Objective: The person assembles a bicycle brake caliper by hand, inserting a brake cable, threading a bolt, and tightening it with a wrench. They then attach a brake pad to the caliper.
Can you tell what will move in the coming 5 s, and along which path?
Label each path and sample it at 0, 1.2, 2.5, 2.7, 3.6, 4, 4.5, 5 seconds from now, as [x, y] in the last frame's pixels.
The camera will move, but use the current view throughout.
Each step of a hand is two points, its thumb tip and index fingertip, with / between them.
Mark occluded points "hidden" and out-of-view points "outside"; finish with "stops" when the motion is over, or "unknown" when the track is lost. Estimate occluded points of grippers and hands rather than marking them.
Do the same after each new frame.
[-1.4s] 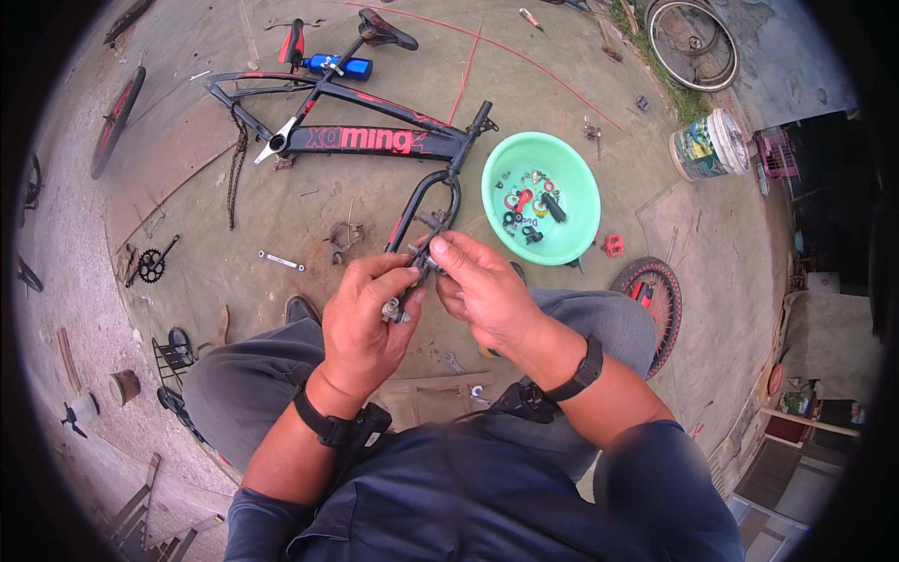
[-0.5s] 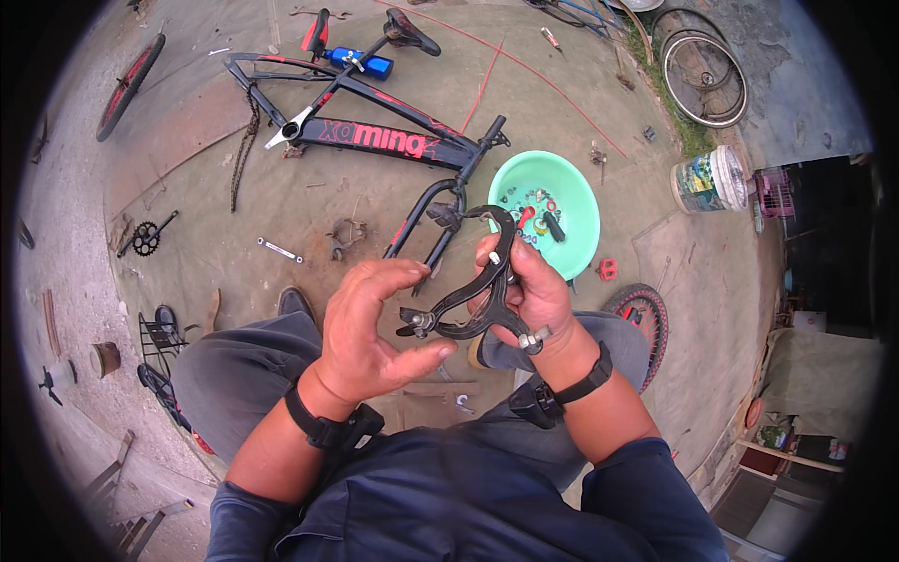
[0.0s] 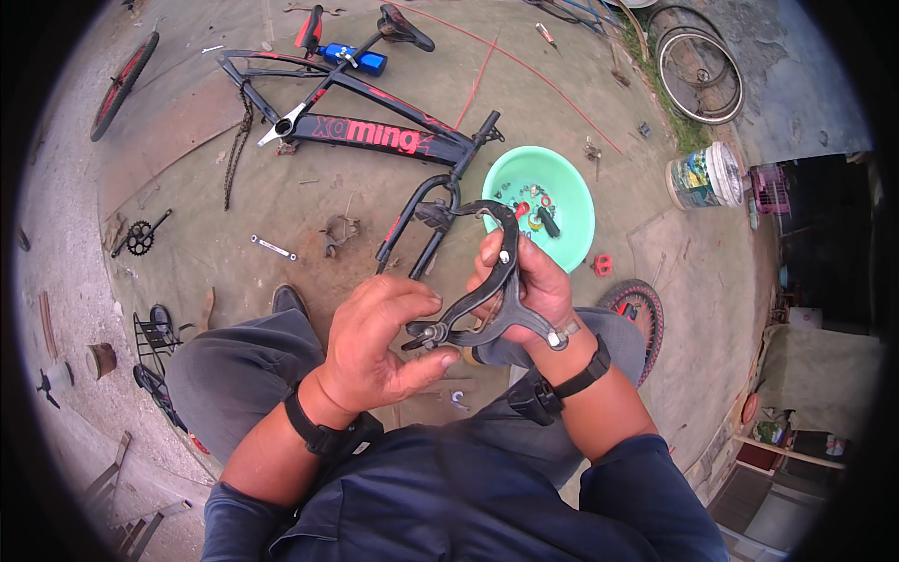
left hand: [453, 356]/[433, 302] [453, 356]/[433, 315] [449, 354]/[432, 318] [448, 353]/[431, 316] [447, 347]/[431, 315] [441, 341]/[428, 310] [435, 336]/[424, 314] [443, 337]/[432, 299]

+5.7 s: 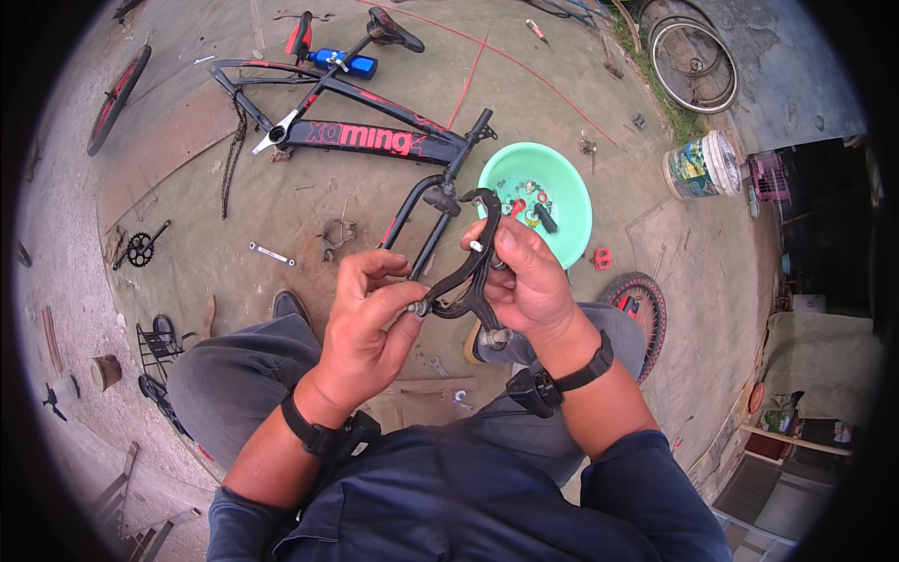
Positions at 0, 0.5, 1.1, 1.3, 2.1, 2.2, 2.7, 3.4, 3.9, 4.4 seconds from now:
black bicycle brake caliper: [471, 267] [454, 262] [445, 262] [442, 263] [438, 267] [438, 267] [441, 267] [444, 265] [441, 263] [437, 267]
left hand: [419, 312]/[423, 288] [443, 329]/[412, 287] [424, 309]/[404, 279] [425, 314]/[402, 288] [454, 356]/[404, 306] [452, 349]/[407, 308] [443, 340]/[408, 305] [448, 336]/[410, 310] stops
right hand: [504, 229]/[468, 240] [484, 236]/[445, 238] [470, 240]/[441, 237] [464, 244]/[439, 238] [452, 254]/[433, 246] [452, 252]/[433, 246] [462, 248]/[437, 245] [469, 243]/[440, 244] [464, 242]/[436, 239] [459, 243]/[430, 248]

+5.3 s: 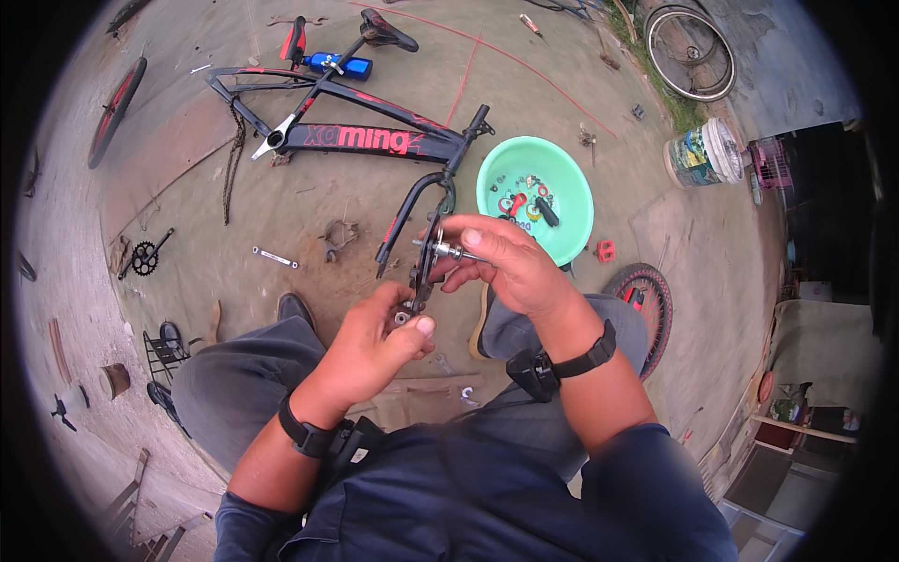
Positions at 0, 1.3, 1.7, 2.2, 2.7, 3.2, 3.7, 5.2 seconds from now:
left hand: [426, 318]/[422, 305] [427, 321]/[425, 309] [426, 325]/[427, 307] [418, 324]/[428, 305] [414, 321]/[425, 313] [391, 318]/[439, 317] [390, 319]/[440, 320] [423, 335]/[408, 305]
right hand: [466, 226]/[429, 231] [459, 239]/[426, 232] [449, 240]/[416, 246] [451, 232]/[418, 251] [443, 237]/[414, 252] [438, 242]/[418, 264] [439, 243]/[423, 268] [480, 213]/[450, 225]

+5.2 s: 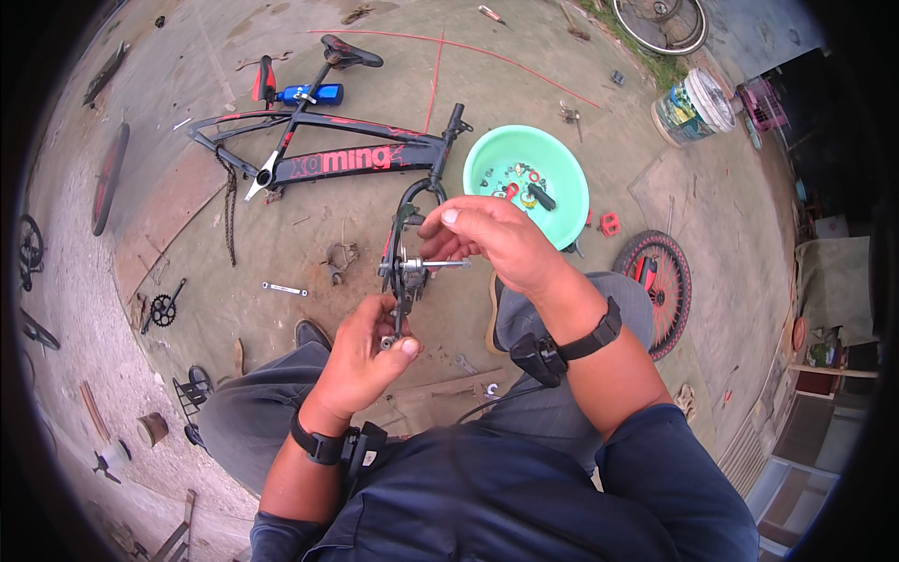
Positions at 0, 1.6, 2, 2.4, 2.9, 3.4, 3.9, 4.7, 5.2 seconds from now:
black bicycle brake caliper: [400, 271] [395, 266] [396, 265] [397, 267] [409, 269] [419, 259] [437, 256] [445, 260] [448, 266]
left hand: [414, 339]/[401, 312] [428, 335]/[393, 300] [428, 333]/[392, 299] [430, 333]/[390, 300] [441, 337]/[390, 299] [437, 342]/[367, 278] [366, 288]/[356, 262] [371, 293]/[380, 271] [367, 293]/[378, 269]
right hand: [445, 213]/[423, 230] [415, 267]/[409, 251] [416, 267]/[410, 251] [412, 261]/[411, 256] [403, 255]/[423, 263] [426, 233]/[418, 246] [447, 224]/[424, 245] [455, 225]/[429, 249] [456, 234]/[436, 259]

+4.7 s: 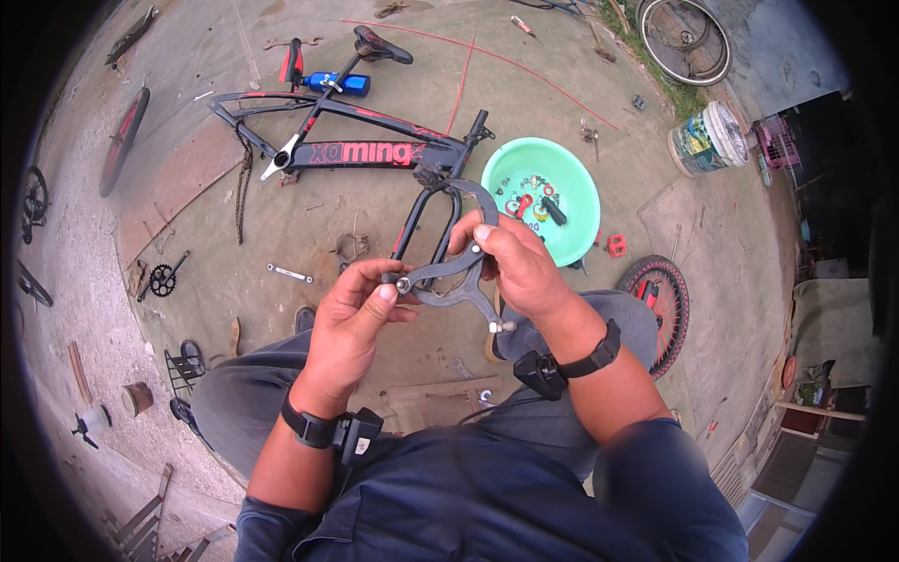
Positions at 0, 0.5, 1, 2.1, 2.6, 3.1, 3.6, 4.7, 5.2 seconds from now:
black bicycle brake caliper: [466, 261] [470, 267] [466, 266] [450, 280] [441, 313] [430, 310] [454, 294] [546, 261] [528, 250]
left hand: [389, 286]/[400, 265] [386, 285]/[399, 263] [387, 283]/[396, 256] [378, 265]/[368, 247] [389, 259]/[385, 242] [378, 259]/[378, 243] [341, 228]/[357, 215] [456, 330]/[450, 333] [451, 332]/[446, 338]
right hand: [482, 228]/[452, 249] [482, 237]/[458, 260] [479, 239]/[459, 260] [459, 277]/[455, 280] [443, 318]/[438, 315] [436, 318]/[432, 315] [461, 300]/[454, 299] [555, 262]/[540, 263] [533, 251]/[522, 257]

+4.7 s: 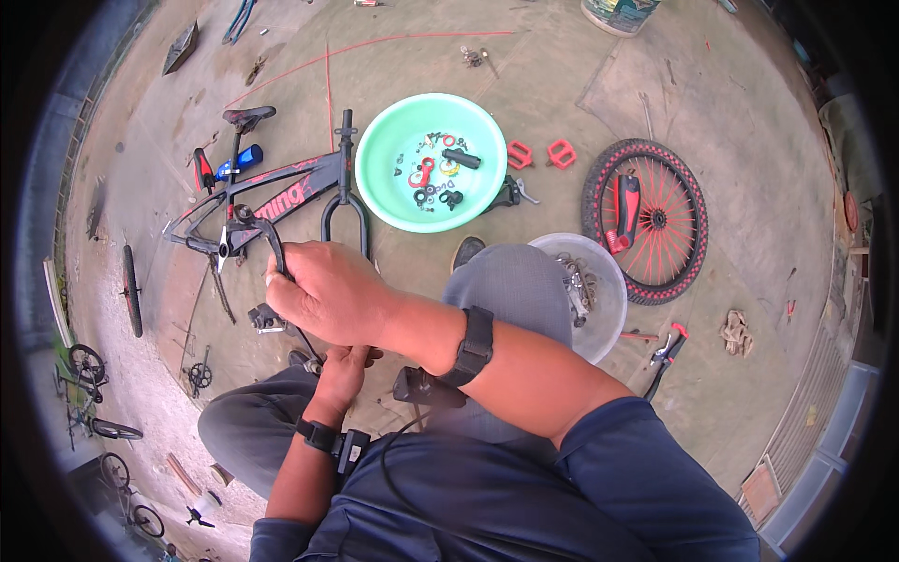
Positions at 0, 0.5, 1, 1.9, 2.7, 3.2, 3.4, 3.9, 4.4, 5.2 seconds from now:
black bicycle brake caliper: [277, 281] [282, 271] [277, 272] [283, 267] [282, 267] [282, 268] [283, 268] [282, 269] [282, 270] [525, 153]
left hand: [363, 336]/[371, 337] [376, 334]/[384, 339] [380, 337]/[384, 336] [378, 334]/[384, 337] [378, 334]/[384, 337] [378, 333]/[384, 335] [377, 332]/[383, 334] [377, 335]/[381, 339] [376, 333]/[382, 338] [372, 237]/[371, 232]
right hand: [274, 281]/[284, 281] [275, 273]/[289, 276] [272, 281]/[281, 277] [276, 273]/[287, 278] [276, 275]/[288, 278] [275, 276]/[288, 280] [275, 276]/[288, 279] [275, 278]/[288, 280] [278, 278]/[285, 277] [551, 117]/[529, 135]

